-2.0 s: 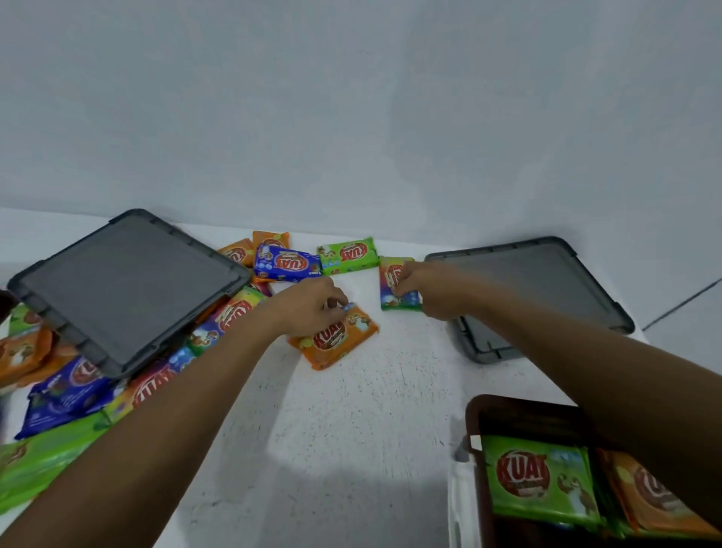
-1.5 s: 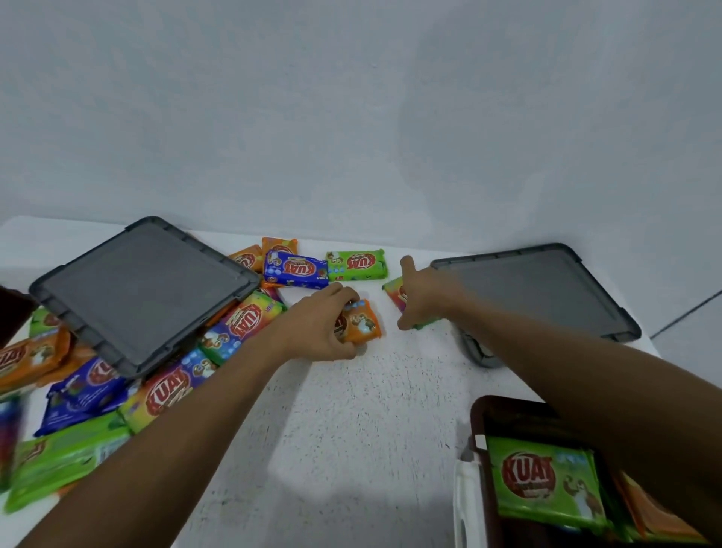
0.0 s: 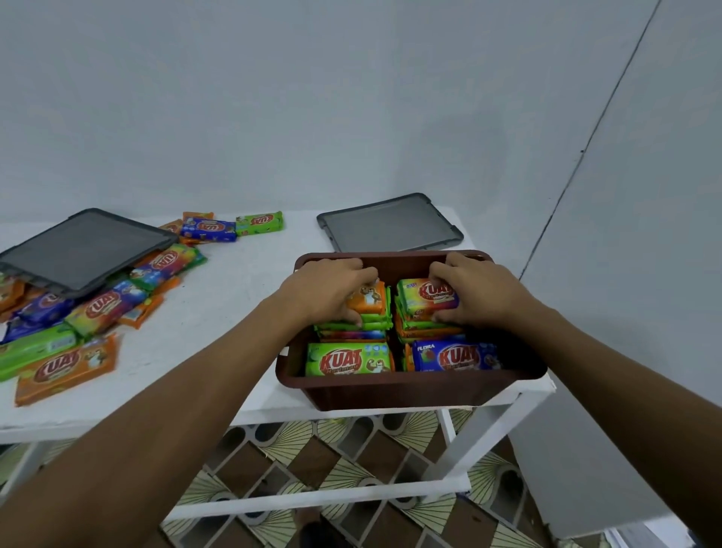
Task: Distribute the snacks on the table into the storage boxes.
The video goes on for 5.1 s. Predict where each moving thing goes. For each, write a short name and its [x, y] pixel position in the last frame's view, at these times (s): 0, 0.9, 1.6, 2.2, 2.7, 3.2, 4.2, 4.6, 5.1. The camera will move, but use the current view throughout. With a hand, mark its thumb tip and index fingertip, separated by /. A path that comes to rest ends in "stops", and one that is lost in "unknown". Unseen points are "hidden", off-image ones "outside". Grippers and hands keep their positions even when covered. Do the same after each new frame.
blue snack packet: [209, 229] [209, 229] [209, 229] [209, 229] [215, 233] [238, 214] [364, 337] [351, 352] [352, 354]
green snack packet: [259, 223] [259, 223] [259, 223] [256, 225] [274, 250] [292, 216] [459, 343] [450, 347] [453, 349]
left hand: [364, 322]/[370, 279] [364, 322]/[359, 285] [232, 262]/[222, 242] [173, 273]/[172, 253] [200, 244]/[213, 215] [248, 221]/[231, 200] [367, 322]/[375, 315] [359, 350]/[362, 339] [370, 344]/[365, 343]
right hand: [428, 316]/[431, 284] [427, 318]/[437, 287] [315, 247]/[318, 243] [251, 245]/[246, 216] [269, 258]/[263, 224] [282, 220]/[282, 202] [440, 338]/[426, 321] [445, 320]/[429, 328] [454, 319]/[444, 336]

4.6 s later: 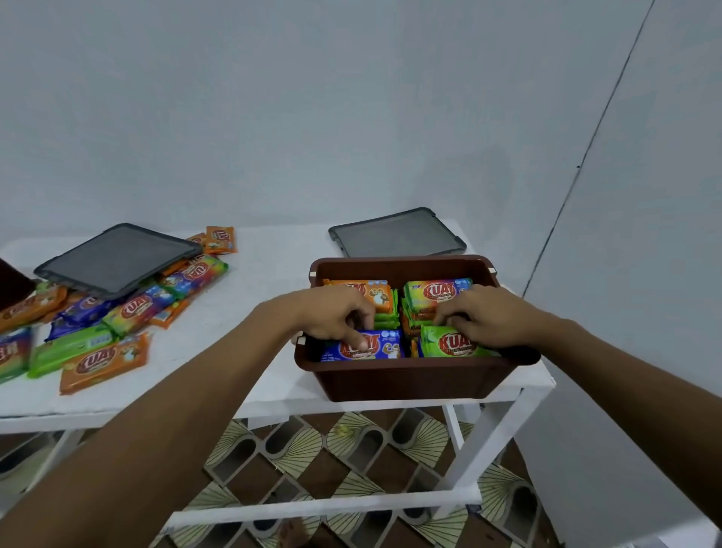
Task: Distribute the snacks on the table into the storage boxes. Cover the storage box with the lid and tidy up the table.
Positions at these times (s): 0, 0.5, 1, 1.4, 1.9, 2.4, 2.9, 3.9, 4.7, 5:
gray box lid: [397, 235] [397, 235] [397, 235] [397, 235] [397, 235] [391, 242] [382, 207] [406, 306] stops
left hand: [369, 342]/[371, 333] [379, 337]/[374, 336] [383, 327]/[369, 334] [371, 302]/[373, 299] [361, 237]/[357, 239] [347, 241]/[339, 241] [322, 191]/[320, 187] [345, 297]/[333, 261] [345, 312]/[311, 276] [343, 309]/[318, 278]
right hand: [447, 316]/[433, 323] [456, 315]/[447, 330] [456, 313]/[447, 326] [454, 300]/[432, 298] [440, 240]/[428, 243] [429, 235]/[436, 217] [433, 192]/[450, 190] [470, 295]/[478, 263] [478, 305]/[502, 292] [479, 304]/[498, 276]

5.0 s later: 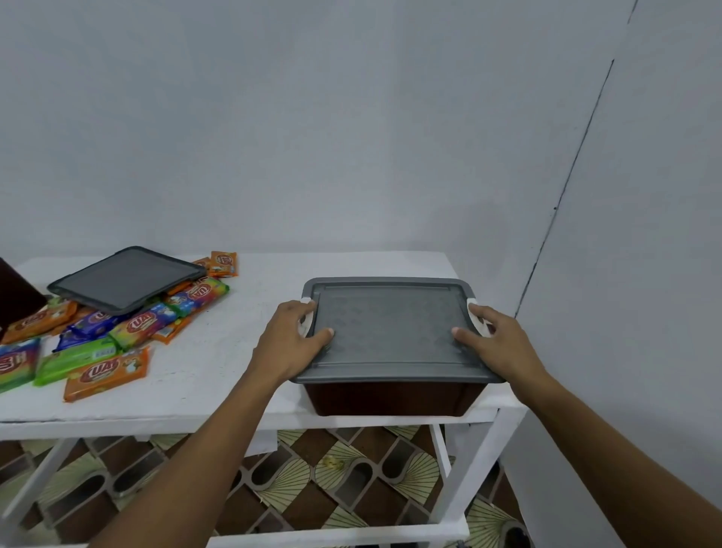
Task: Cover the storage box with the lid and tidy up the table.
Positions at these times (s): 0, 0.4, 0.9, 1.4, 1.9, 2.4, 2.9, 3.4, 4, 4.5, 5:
gray box lid: [391, 329] [391, 329] [362, 297] [353, 282] [355, 285] [356, 286] [358, 270] stops
brown storage box: [394, 394] [393, 395] [363, 358] [355, 339] [355, 320] stops
brown storage box: [17, 294] [17, 294] [17, 294] [17, 294] [17, 294] [17, 294] [17, 294] [17, 294] [17, 294] [17, 294] outside
gray box lid: [126, 278] [126, 278] [126, 278] [126, 278] [126, 278] [126, 278] [126, 278] [126, 278] [155, 273] [150, 272] [162, 271]
orange snack packet: [39, 321] [39, 321] [39, 321] [39, 321] [39, 321] [39, 321] [39, 321] [39, 321] [77, 307] [77, 303] [45, 306]
orange snack packet: [106, 373] [106, 373] [106, 373] [106, 373] [106, 373] [106, 373] [106, 373] [106, 373] [147, 357] [125, 354] [123, 350]
blue snack packet: [77, 337] [77, 337] [77, 337] [77, 337] [77, 337] [77, 337] [77, 337] [77, 337] [105, 334] [108, 327] [122, 327]
blue snack packet: [96, 322] [96, 322] [96, 322] [96, 322] [96, 322] [96, 322] [96, 322] [96, 322] [121, 313] [129, 311] [136, 313]
rainbow snack packet: [143, 324] [143, 324] [143, 324] [143, 324] [143, 324] [143, 324] [143, 324] [143, 324] [194, 314] [208, 307] [219, 312]
green snack packet: [77, 358] [77, 358] [77, 358] [77, 358] [77, 358] [77, 358] [77, 358] [77, 358] [118, 346] [102, 340] [80, 341]
rainbow snack packet: [197, 295] [197, 295] [197, 295] [197, 295] [197, 295] [197, 295] [197, 295] [197, 295] [229, 288] [244, 288] [244, 288]
left hand: [332, 327]/[312, 300] [333, 328]/[309, 300] [286, 276]/[291, 277] [296, 275]/[291, 272] [320, 272]/[297, 249] [322, 275]/[297, 250] [222, 305]/[228, 286] [34, 343]/[40, 327] [102, 332]/[97, 304] [69, 299]/[82, 279] outside
right hand: [454, 326]/[472, 302] [454, 322]/[463, 301] [408, 294]/[411, 286] [398, 278]/[402, 270] [375, 272]/[389, 246] [372, 274]/[386, 255] [261, 281]/[285, 266] [71, 394]/[93, 342] [114, 370]/[149, 336] [94, 331]/[127, 303] outside

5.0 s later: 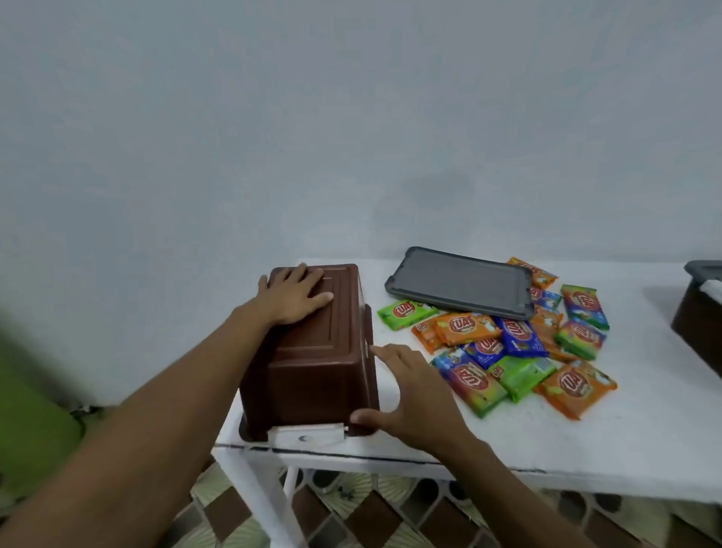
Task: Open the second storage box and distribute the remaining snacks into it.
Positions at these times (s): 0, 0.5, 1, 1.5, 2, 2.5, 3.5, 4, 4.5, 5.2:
brown storage box: [310, 348] [323, 374] [331, 312] [331, 336] [335, 338] [331, 330] stops
orange snack packet: [466, 327] [466, 327] [466, 327] [466, 327] [466, 327] [491, 336] [491, 287] [308, 312] [316, 334] [317, 331]
orange snack packet: [575, 388] [575, 388] [575, 388] [575, 388] [575, 388] [575, 394] [571, 355] [387, 293] [367, 333] [369, 335]
left hand: [329, 293]/[319, 268] [301, 278]/[281, 304] [193, 234]/[237, 266] [239, 319]/[250, 304] [301, 301]/[295, 282] [514, 345]/[507, 323] [517, 305]/[491, 283] [321, 305]/[326, 305] [321, 334]/[325, 317] [362, 296]/[354, 290]
right hand: [351, 410]/[372, 342] [410, 350]/[408, 369] [467, 290]/[458, 284] [422, 340]/[423, 323] [464, 355]/[465, 340] [559, 430]/[573, 380] [572, 383]/[562, 336] [379, 284]/[385, 278] [368, 319]/[366, 311] [397, 302]/[397, 304]

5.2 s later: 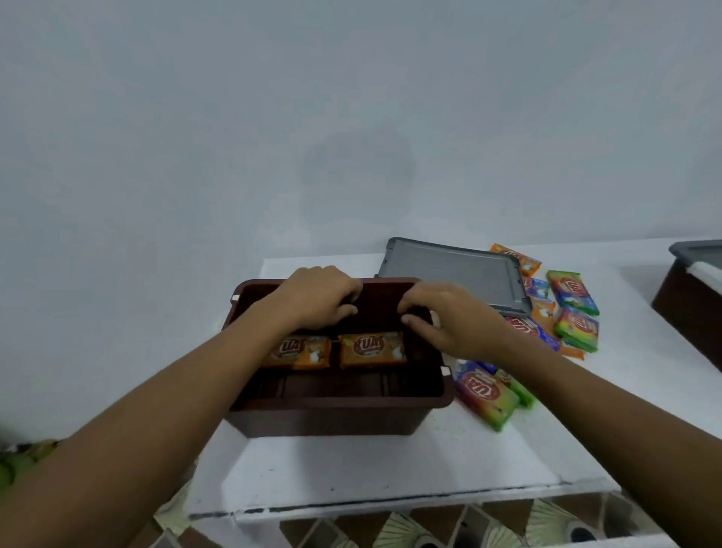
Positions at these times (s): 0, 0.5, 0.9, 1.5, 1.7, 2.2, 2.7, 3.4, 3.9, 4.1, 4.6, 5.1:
orange snack packet: [296, 351] [296, 351] [296, 351] [296, 351] [296, 351] [296, 351] [296, 351] [296, 351] [310, 352] [315, 354] [280, 350] [280, 350]
blue snack packet: [490, 346] [490, 346] [502, 350] [498, 346] [497, 343] [456, 272] [297, 372] [289, 391] stops
blue snack packet: [530, 331] [539, 339] [599, 372] [606, 385] [611, 376] [567, 315] [393, 343] [365, 389] [373, 389] stops
green snack packet: [518, 386] [518, 386] [518, 386] [518, 386] [518, 386] [518, 386] [518, 386] [518, 386] [522, 382] [524, 380] [528, 376] [579, 388]
left hand: [356, 308]/[347, 302] [514, 318]/[497, 312] [512, 356]/[496, 321] [506, 350]/[489, 321] [500, 342]/[493, 322] [477, 248]/[476, 249] [314, 357]/[324, 358] [293, 389]/[310, 388] [307, 375]/[314, 350] [323, 363]/[330, 339] [469, 306]/[470, 293] [493, 406]/[519, 371]
right hand: [404, 317]/[403, 318] [542, 361]/[545, 345] [596, 401]/[605, 332] [600, 371]/[599, 340] [601, 366]/[607, 339] [566, 306]/[576, 297] [389, 321]/[375, 315] [382, 383]/[366, 377] [383, 358]/[378, 344] [381, 343]/[376, 343] [531, 361]/[523, 341] [599, 415]/[577, 374]

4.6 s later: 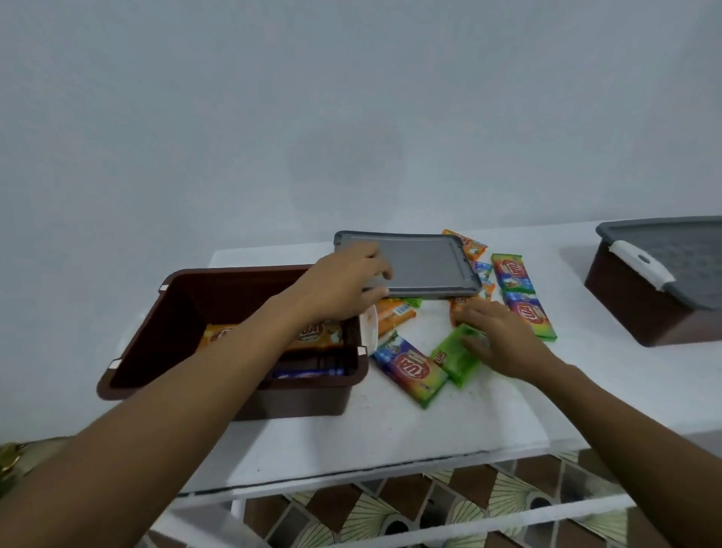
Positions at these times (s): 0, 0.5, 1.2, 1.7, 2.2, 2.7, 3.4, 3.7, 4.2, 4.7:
rainbow snack packet: [410, 368] [415, 376] [426, 356] [439, 290] [290, 278] [232, 336] [241, 338] [247, 349] [244, 337] [242, 337]
rainbow snack packet: [529, 314] [529, 314] [536, 317] [519, 295] [397, 263] [299, 326] [303, 330] stops
green snack packet: [457, 354] [503, 363] [514, 359] stops
left hand: [389, 288]/[392, 276] [420, 383]/[450, 350] [452, 373]/[436, 338] [465, 308]/[452, 281] [300, 256]/[307, 265] [218, 326]/[240, 296] [226, 309]/[227, 283] [232, 356]/[259, 325] [238, 341]/[249, 310] [223, 356]/[247, 307]
right hand: [459, 340]/[454, 321] [517, 387]/[504, 350] [529, 336]/[546, 313] [512, 288]/[507, 278] [396, 251]/[417, 242] [302, 306]/[293, 309] [305, 316]/[288, 297] [292, 337]/[302, 319] [306, 329]/[304, 307] [310, 332]/[306, 308]

